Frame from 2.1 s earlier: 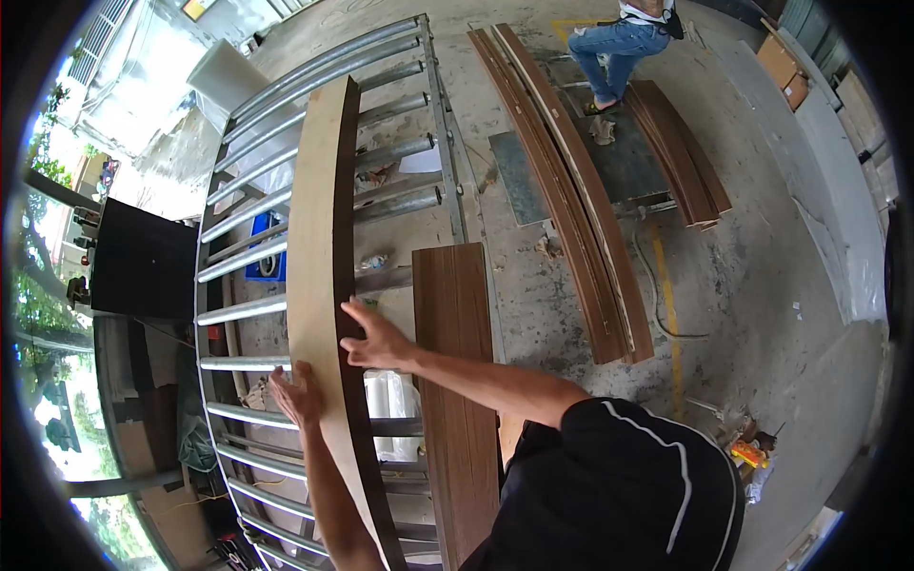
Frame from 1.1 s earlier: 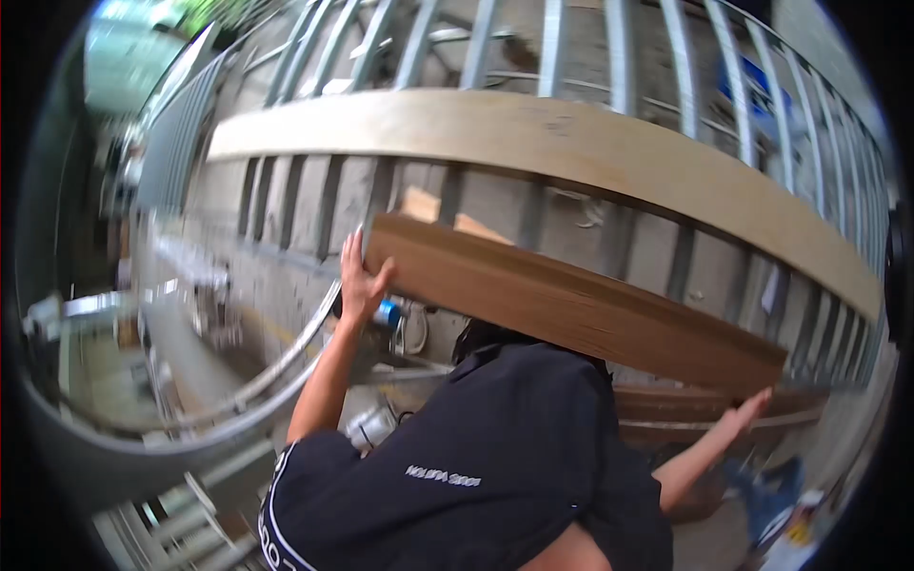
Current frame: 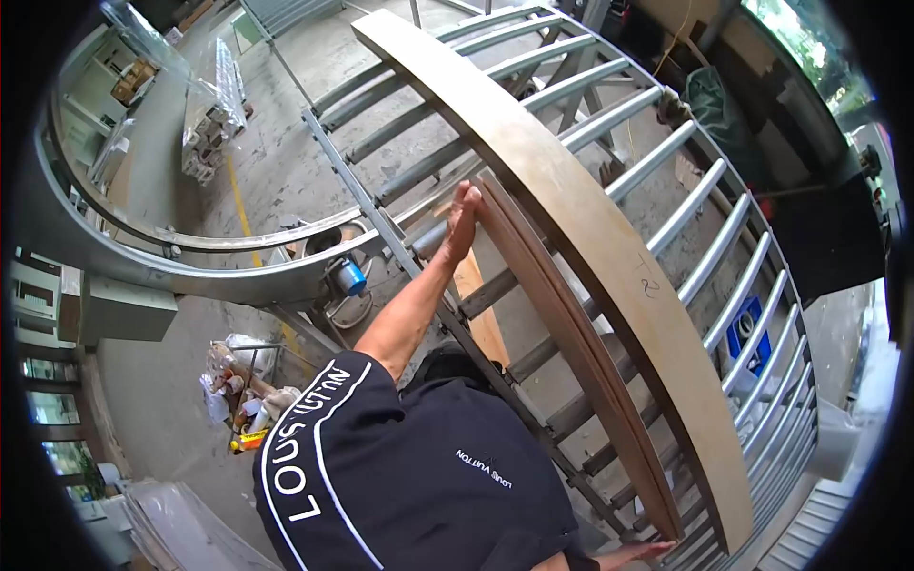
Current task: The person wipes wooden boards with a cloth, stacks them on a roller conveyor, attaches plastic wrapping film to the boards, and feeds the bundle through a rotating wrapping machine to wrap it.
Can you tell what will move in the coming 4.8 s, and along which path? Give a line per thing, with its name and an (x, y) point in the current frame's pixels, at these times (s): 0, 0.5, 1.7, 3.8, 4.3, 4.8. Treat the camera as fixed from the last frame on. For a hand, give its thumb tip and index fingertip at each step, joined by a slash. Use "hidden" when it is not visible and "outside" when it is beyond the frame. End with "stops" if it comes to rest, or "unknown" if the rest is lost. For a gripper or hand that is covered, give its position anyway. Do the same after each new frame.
short stack of brown boards with one pale face: (588, 350) (568, 376) (529, 332) hidden (492, 121) (474, 121)
left hand: (474, 192)/(480, 196) (506, 237)/(507, 212) (438, 141)/(438, 135) unknown
right hand: (651, 510)/(659, 509) (650, 510)/(655, 515) (686, 446)/(699, 455) unknown

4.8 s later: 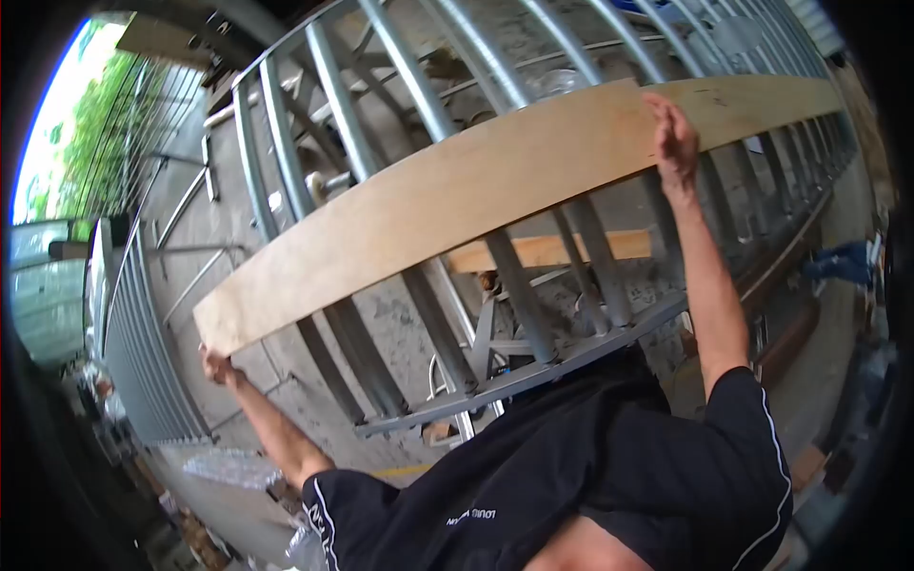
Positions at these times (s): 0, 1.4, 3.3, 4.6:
short stack of brown boards with one pale face: (421, 214) (504, 30) stops
left hand: (212, 349)/(206, 344) (297, 268)/(287, 264) (709, 336)/(697, 325) (748, 451)/(749, 446)
right hand: (665, 122)/(651, 97) (772, 271)/(762, 260) (666, 422)/(665, 425) (709, 521)/(704, 521)

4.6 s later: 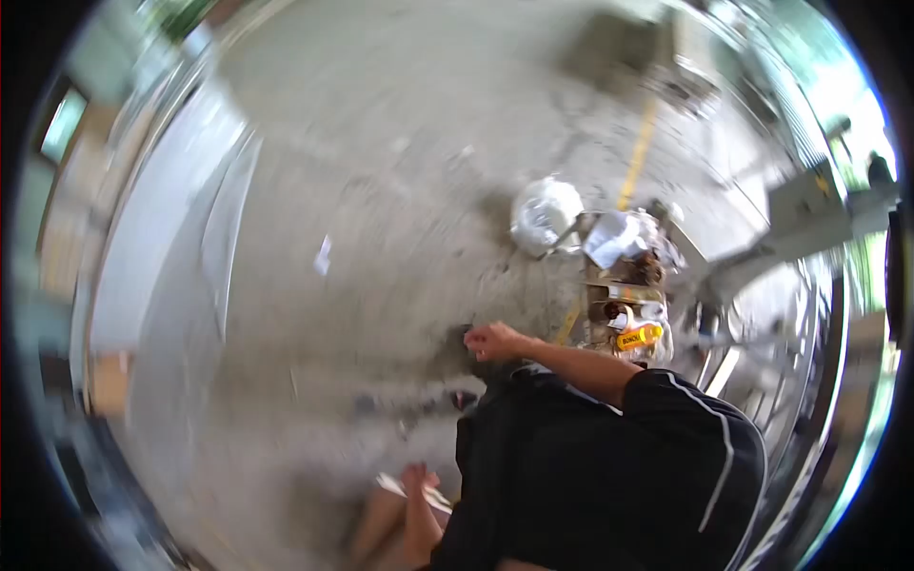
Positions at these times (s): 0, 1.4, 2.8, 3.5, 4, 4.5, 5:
loose length of clear plastic film: hidden hidden (850, 219) (851, 216) (838, 227) (825, 255) (840, 263)
left hand: (426, 461)/(429, 465) (459, 81)/(458, 81) (734, 101)/(730, 107) (818, 167)/(825, 177) (814, 222)/(813, 223) (807, 261)/(805, 262) (829, 285)/(828, 288)
right hand: (475, 352)/(471, 343) (529, 150)/(529, 154) (809, 198)/(811, 211) (820, 215)/(819, 219) (808, 240)/(806, 241) (805, 272)/(805, 276) (832, 287)/(830, 292)

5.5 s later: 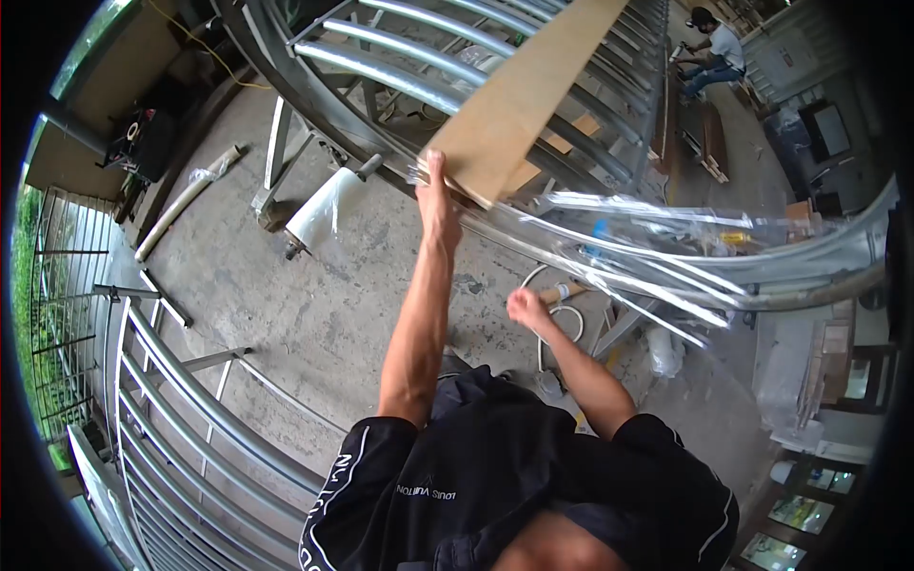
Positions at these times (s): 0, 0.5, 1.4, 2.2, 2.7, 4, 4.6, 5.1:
loose length of clear plastic film: (628, 250) (690, 233) (651, 240) stops
roll of clear stretch film: (324, 208) (324, 208) (324, 208) (313, 204) (294, 197) (293, 193) (280, 196) (283, 195)
left hand: (432, 156)/(443, 155) (442, 153)/(437, 151) (391, 169)/(373, 172) (340, 256)/(339, 265) (328, 264)/(333, 273) (347, 243)/(350, 250) (339, 260)/(334, 260) (335, 279)/(334, 277)
right hand: (511, 302)/(513, 302) (591, 433)/(590, 432) (461, 306)/(463, 301) (371, 263)/(375, 260) (345, 255)/(348, 253) (363, 237)/(365, 242) (352, 262)/(360, 267) (370, 265)/(375, 275)

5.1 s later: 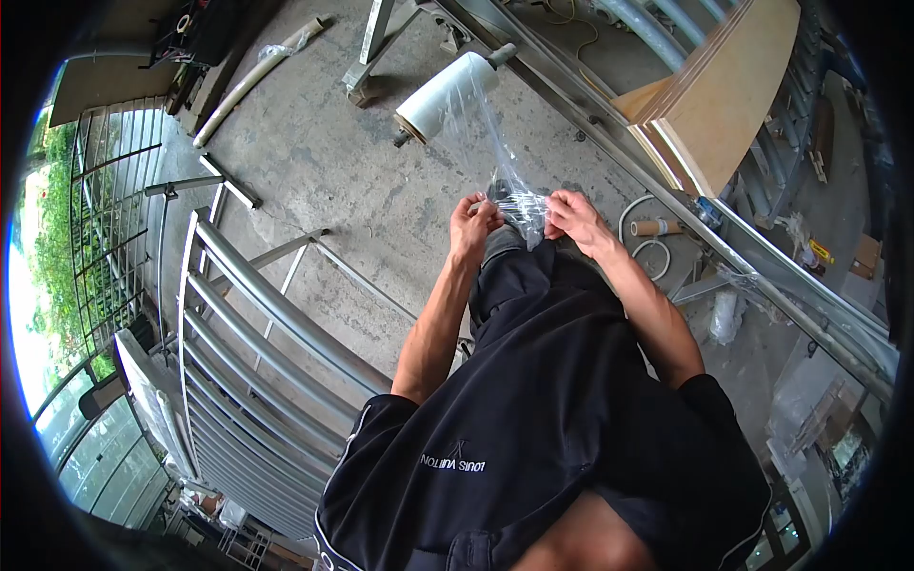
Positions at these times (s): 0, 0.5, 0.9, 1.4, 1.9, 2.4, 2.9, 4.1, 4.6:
loose length of clear plastic film: (800, 293) (800, 293) (800, 293) (800, 293) (800, 293) (800, 293) (800, 293) (800, 293) (820, 332)
roll of clear stretch film: (446, 96) (443, 97) (447, 92) (458, 87) (477, 80) (508, 64) (577, 95) (648, 171) (647, 165)
left hand: (492, 202)/(487, 197) (479, 203)/(485, 204) (507, 199)/(516, 205) (472, 214)/(472, 217) (519, 151)/(528, 152) (661, 153)/(668, 165) (642, 175)/(627, 178) (716, 233)/(755, 163) (716, 234)/(754, 160)
right hand: (547, 202)/(550, 213) (568, 193)/(569, 204) (561, 188)/(545, 198) (565, 166)/(563, 175) (605, 42)/(604, 40) (747, 76)/(746, 71) (743, 111)/(752, 110) (739, 252)/(747, 262) (755, 263)/(742, 287)

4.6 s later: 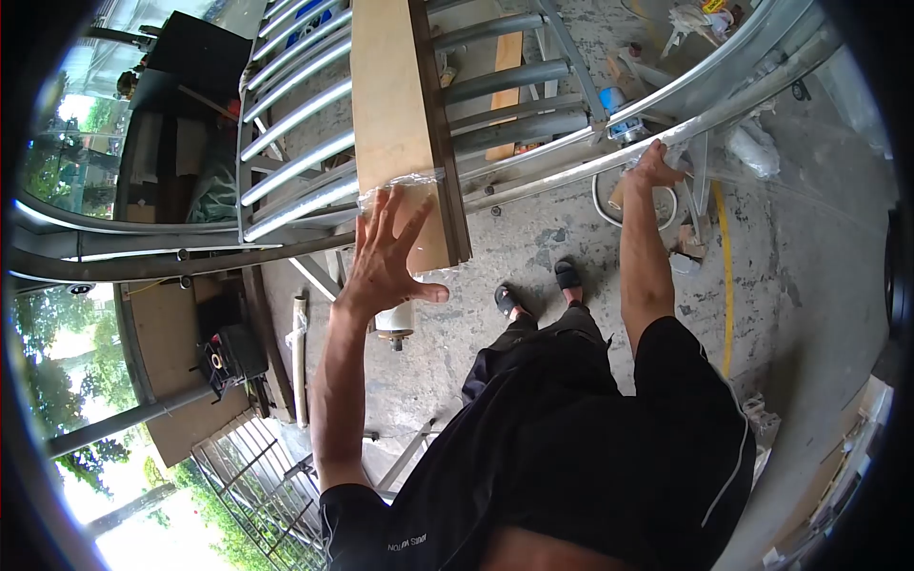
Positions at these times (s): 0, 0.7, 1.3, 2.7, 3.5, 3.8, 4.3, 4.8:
loose length of clear plastic film: (743, 114) (706, 128) (662, 143) stops
roll of clear stretch film: (394, 314) (382, 314) (373, 333) (354, 319) (375, 322) (381, 324) (390, 328) (363, 329)
left hand: (450, 305)/(429, 202) (410, 223)/(421, 202) (415, 238)/(412, 204) (446, 279)/(409, 199) (480, 272)/(420, 201) (446, 272)/(395, 207) (344, 220)/(345, 223) (231, 249)/(236, 252)
right hand: (654, 142)/(677, 169) (653, 159)/(663, 160) (470, 249)/(463, 241) (471, 235)/(458, 235) stops

